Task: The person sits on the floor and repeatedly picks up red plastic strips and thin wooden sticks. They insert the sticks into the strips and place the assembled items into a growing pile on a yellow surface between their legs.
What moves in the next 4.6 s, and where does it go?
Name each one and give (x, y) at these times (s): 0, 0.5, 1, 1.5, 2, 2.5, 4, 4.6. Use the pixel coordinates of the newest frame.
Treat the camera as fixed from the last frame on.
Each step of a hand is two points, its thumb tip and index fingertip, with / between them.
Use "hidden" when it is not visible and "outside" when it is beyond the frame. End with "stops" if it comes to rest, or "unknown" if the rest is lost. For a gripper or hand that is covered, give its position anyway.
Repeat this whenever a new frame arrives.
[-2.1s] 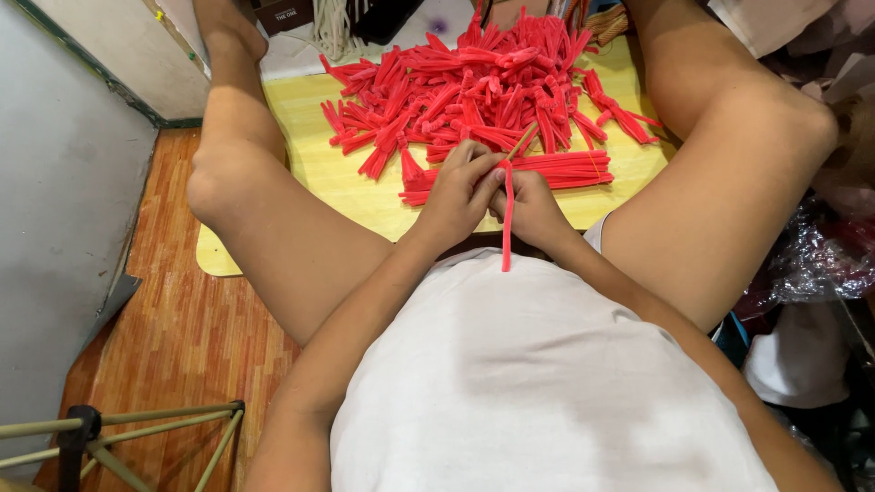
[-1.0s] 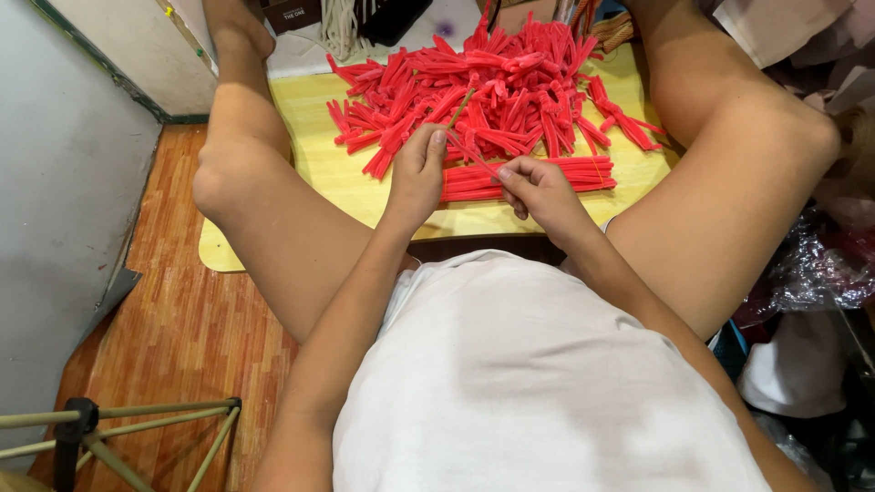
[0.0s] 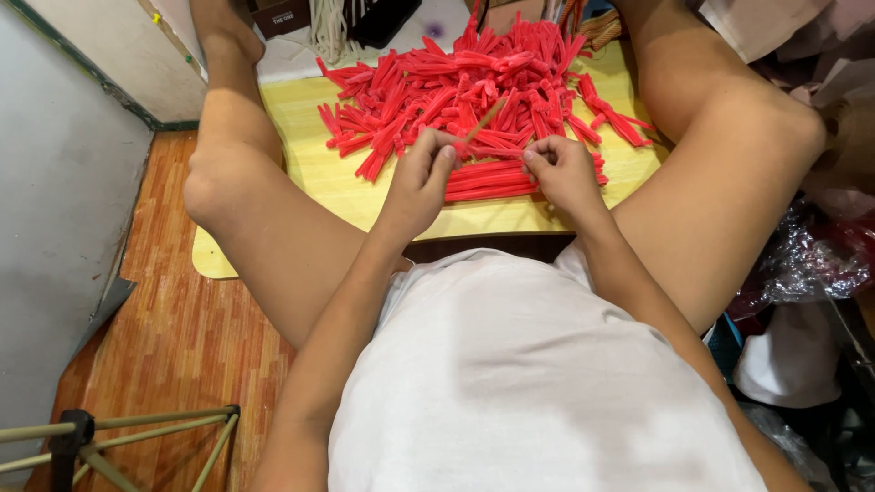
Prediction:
thin wooden stick: (457, 148) (413, 156) (437, 197) (442, 208) (461, 196) (468, 229) (497, 210) (483, 182)
folded red pipe cleaner bundle: (453, 150) (418, 153) (436, 196) (450, 204) (465, 194) (481, 227) (486, 215) (489, 184)
left hand: (448, 151)/(463, 147) (412, 141)/(428, 141) (450, 195)/(448, 188) (460, 204)/(456, 212) (473, 183)/(482, 193) (489, 224)/(498, 235) (501, 191)/(510, 216) (497, 185)/(500, 194)
right hand: (529, 154)/(526, 155) (497, 210)/(499, 213) (499, 190)/(499, 188) (499, 190)/(501, 190) (512, 217)/(515, 218) (505, 199)/(507, 198) (522, 171)/(520, 165) (498, 177)/(501, 174)

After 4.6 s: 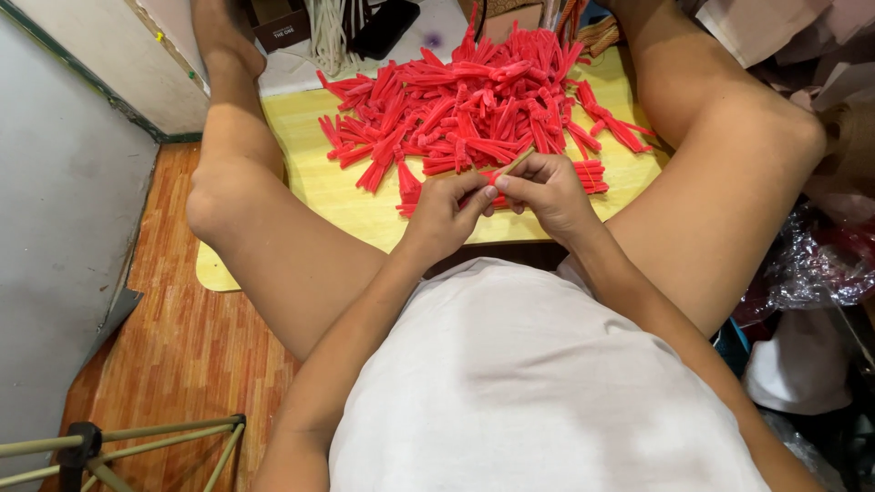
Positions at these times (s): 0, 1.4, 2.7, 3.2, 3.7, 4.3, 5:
thin wooden stick: (481, 187) (467, 187) (472, 159) (497, 166) (491, 166) (479, 160) (476, 186)
folded red pipe cleaner bundle: (487, 189) (633, 155) (491, 176) (497, 174) (502, 176) (482, 180) (476, 182)
left hand: (495, 190)/(498, 198) (470, 187)/(472, 183) (469, 164)/(477, 154) (488, 182)/(494, 176) (487, 169)/(470, 142) (474, 162)/(487, 158) (481, 190)/(474, 189)
right hand: (496, 181)/(499, 178) (648, 95)/(648, 104) (505, 169)/(497, 169) (522, 160)/(513, 162) (522, 159)/(512, 161) (490, 176)/(489, 173) (514, 172)/(516, 171)

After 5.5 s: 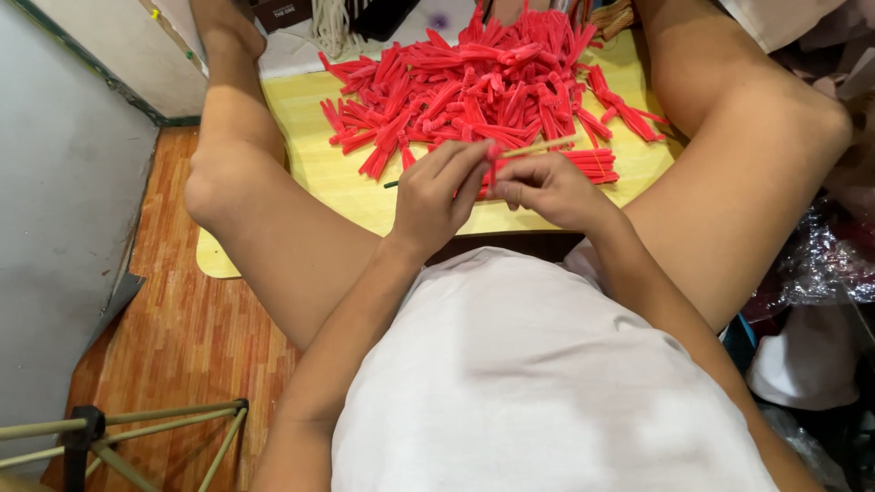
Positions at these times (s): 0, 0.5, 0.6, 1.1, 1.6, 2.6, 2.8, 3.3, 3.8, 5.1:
thin wooden stick: (481, 161) (501, 189) (513, 186) (469, 167) (468, 164) (440, 153) (439, 158) (478, 161) (479, 164) (461, 161)
folded red pipe cleaner bundle: (487, 161) (507, 181) (507, 190) (476, 170) (468, 164) (442, 154) (445, 158) (468, 167) (474, 173) (462, 167)
left hand: (486, 163)/(496, 145) (505, 196)/(514, 181) (511, 196)/(516, 190) (474, 177)/(486, 166) (477, 175)/(483, 162) (451, 158)/(452, 148) (448, 161)/(452, 154) (480, 175)/(491, 159) (481, 172)/(496, 161) (468, 170)/(485, 150)
right hand: (494, 188)/(488, 192) (534, 160)/(535, 156) (531, 147)/(533, 146) (522, 160)/(517, 162) (568, 117)/(547, 138) (500, 185)/(507, 185) (478, 214)/(482, 214) (488, 179)/(491, 174) (489, 184)/(494, 180) (500, 173)/(501, 170)

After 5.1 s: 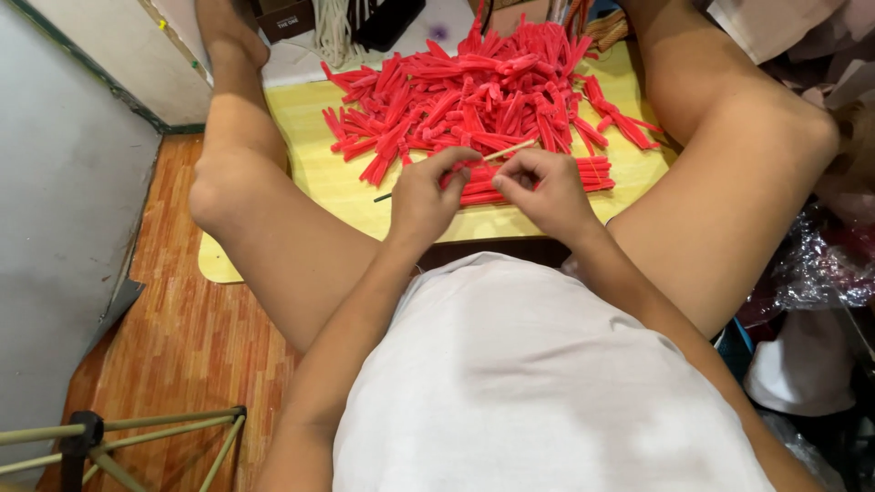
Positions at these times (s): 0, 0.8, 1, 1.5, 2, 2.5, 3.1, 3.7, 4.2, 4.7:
thin wooden stick: (458, 169) (484, 178) (492, 165) (502, 177) (486, 182) (470, 183) (469, 181) (476, 170) (481, 179) (489, 194)
folded red pipe cleaner bundle: (459, 175) (490, 175) (483, 178) (481, 203) (501, 181) (477, 176) (484, 179) (490, 173) (489, 179) (496, 196)
left hand: (466, 177)/(482, 158) (493, 181)/(499, 161) (492, 172)/(496, 155) (499, 185)/(508, 173) (504, 189)/(504, 181) (484, 185)/(489, 170) (479, 189)/(481, 178) (481, 173)/(476, 170) (491, 182)/(482, 181) (484, 199)/(483, 201)
right hand: (497, 181)/(497, 178) (520, 169)/(509, 162) (536, 160)/(527, 154) (509, 171)/(513, 163) (520, 157)/(528, 169) (518, 159)/(526, 126) (506, 180)/(507, 174) (516, 177)/(513, 167) (501, 187)/(501, 181) (494, 204)/(501, 212)

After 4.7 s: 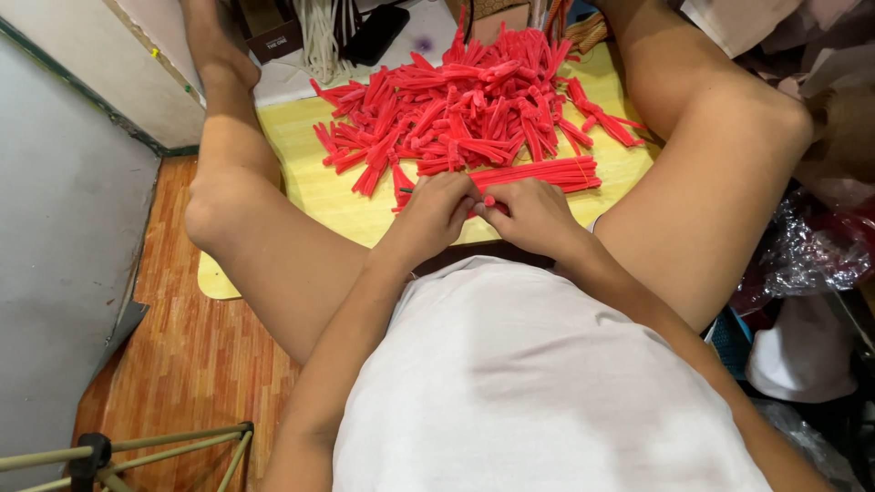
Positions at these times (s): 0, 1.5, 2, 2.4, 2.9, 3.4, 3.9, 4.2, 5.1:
thin wooden stick: (479, 200) (445, 144) (522, 187) (527, 172) (534, 151) (541, 126) (500, 198) (550, 150) (537, 159)
folded red pipe cleaner bundle: (487, 201) hidden (506, 156) stops
small bunch of red pipe cleaners: hidden hidden hidden (567, 56) (467, 123) (497, 109) (441, 184) (458, 174) (473, 175)
left hand: (474, 205)/(473, 207) (436, 149)/(438, 138) (459, 199)/(461, 182) (456, 203)/(457, 182) (472, 131)/(476, 135) (403, 98)/(407, 106) (401, 92)/(438, 91) (471, 137)/(493, 148) (486, 157)/(496, 175)
right hand: (484, 209)/(491, 217) (534, 132)/(536, 102) (499, 196)/(501, 186) (592, 73)/(583, 79) (479, 145)/(477, 138) (500, 127)/(498, 126) (461, 184)/(456, 180) (507, 133)/(506, 114) (493, 148)/(494, 149)

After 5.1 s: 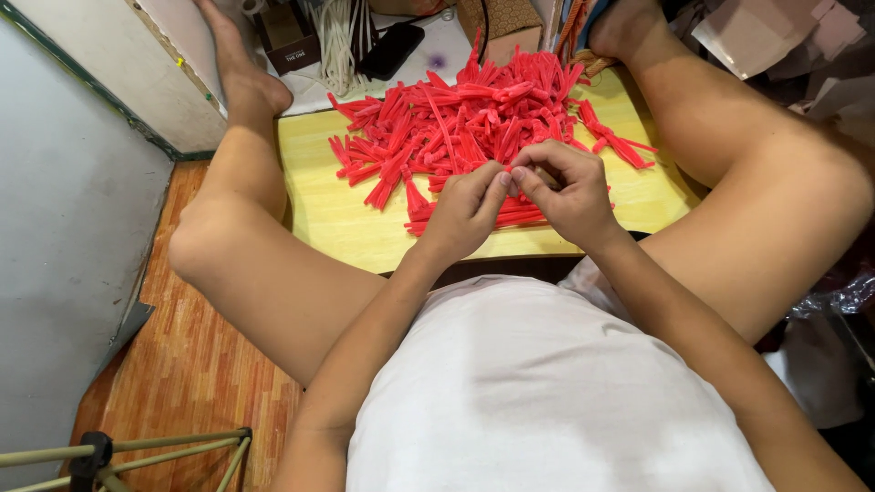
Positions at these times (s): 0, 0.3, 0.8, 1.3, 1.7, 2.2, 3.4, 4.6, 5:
thin wooden stick: (554, 180) (477, 237) (502, 225) (529, 204) (535, 210) (535, 203) (519, 201) (503, 185) (506, 202)
small bunch of red pipe cleaners: (489, 194) (439, 201) (371, 192) (491, 187) (497, 185) (500, 184) (447, 183) stops
left hand: (504, 176)/(512, 195) (398, 118)/(415, 129) (241, 145)/(258, 143) (497, 166)/(497, 174) (485, 163)/(494, 184) (495, 163)/(505, 187) (417, 133)/(435, 135) (383, 136)/(390, 138) (388, 143)/(398, 142)
right hand: (510, 168)/(512, 169) (447, 231)/(448, 252) (468, 217)/(474, 232) (499, 189)/(500, 214) (499, 190)/(503, 179) (505, 184)/(504, 180) (500, 179)/(473, 183) (493, 186)/(486, 198) (485, 199)/(484, 205)

